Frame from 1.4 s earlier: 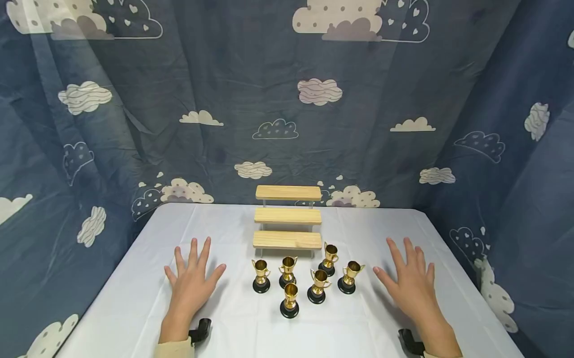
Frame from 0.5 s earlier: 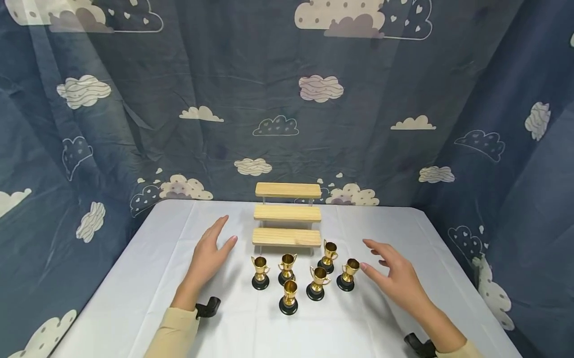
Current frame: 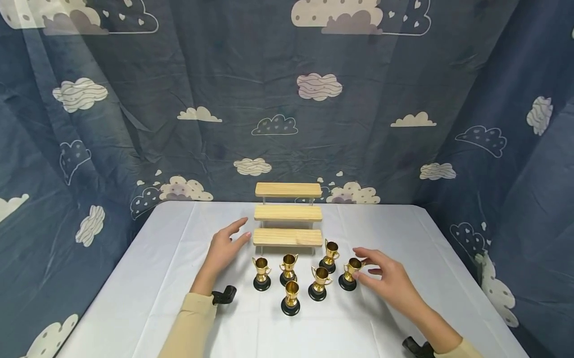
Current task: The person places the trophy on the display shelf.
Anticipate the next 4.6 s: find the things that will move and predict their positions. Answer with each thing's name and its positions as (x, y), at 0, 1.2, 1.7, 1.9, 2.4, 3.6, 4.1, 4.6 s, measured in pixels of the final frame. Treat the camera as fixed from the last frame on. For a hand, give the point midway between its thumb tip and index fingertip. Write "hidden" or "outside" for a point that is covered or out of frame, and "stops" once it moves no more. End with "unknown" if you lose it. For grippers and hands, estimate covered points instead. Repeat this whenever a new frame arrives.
small gold trophy with black base: (351, 274) (351, 276) (352, 277) (352, 278) (353, 275) (356, 267) (356, 264) (355, 261)
left hand: (258, 225) (267, 236) stops

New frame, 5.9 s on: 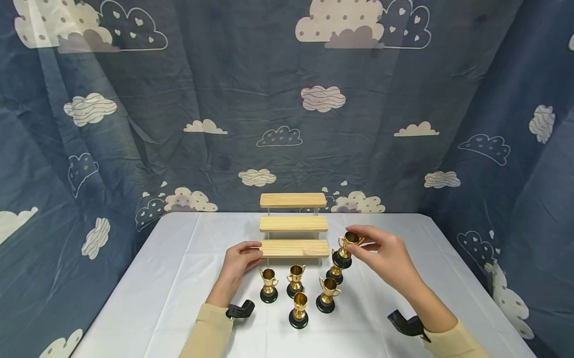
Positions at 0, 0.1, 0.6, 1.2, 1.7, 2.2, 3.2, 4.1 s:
small gold trophy with black base: (347, 250) (346, 248) (338, 238) (325, 233) (318, 220) (314, 214) (305, 203) (296, 193)
right hand: (353, 237) (353, 235) (344, 226) (332, 221) (325, 208) (320, 202) (308, 190) (301, 181)

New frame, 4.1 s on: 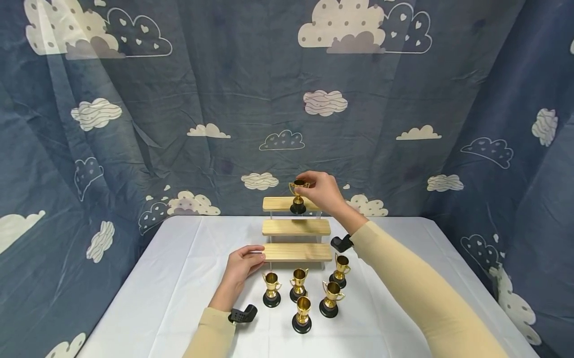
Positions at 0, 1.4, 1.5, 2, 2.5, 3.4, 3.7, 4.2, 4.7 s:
right hand: (303, 184) (300, 180) (300, 180) (300, 178) (300, 178) (316, 184) (321, 194) (326, 210) (332, 229)

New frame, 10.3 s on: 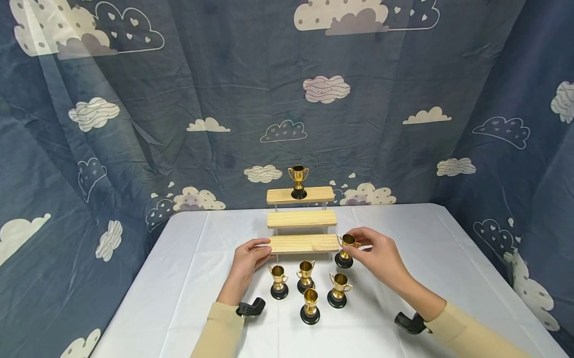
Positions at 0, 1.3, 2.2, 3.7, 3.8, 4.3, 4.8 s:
small gold trophy with black base: (346, 251) (334, 243) (321, 236) (309, 224) (307, 222) (300, 219) (296, 212)
right hand: (352, 241) (341, 232) (329, 225) (316, 212) (314, 211) (306, 208) (302, 202)

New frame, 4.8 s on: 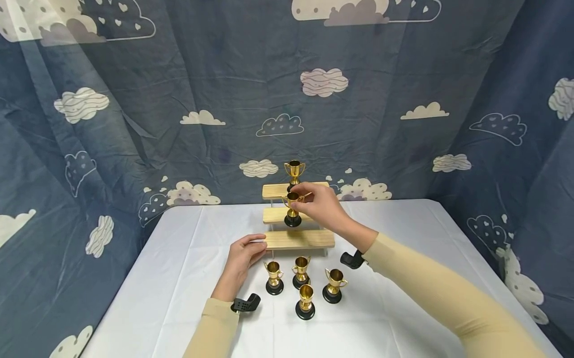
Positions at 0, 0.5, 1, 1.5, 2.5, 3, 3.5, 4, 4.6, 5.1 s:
right hand: (298, 198) (293, 195) (289, 194) (289, 193) (290, 190) (294, 188) (298, 187) (309, 195) (318, 210) (326, 230)

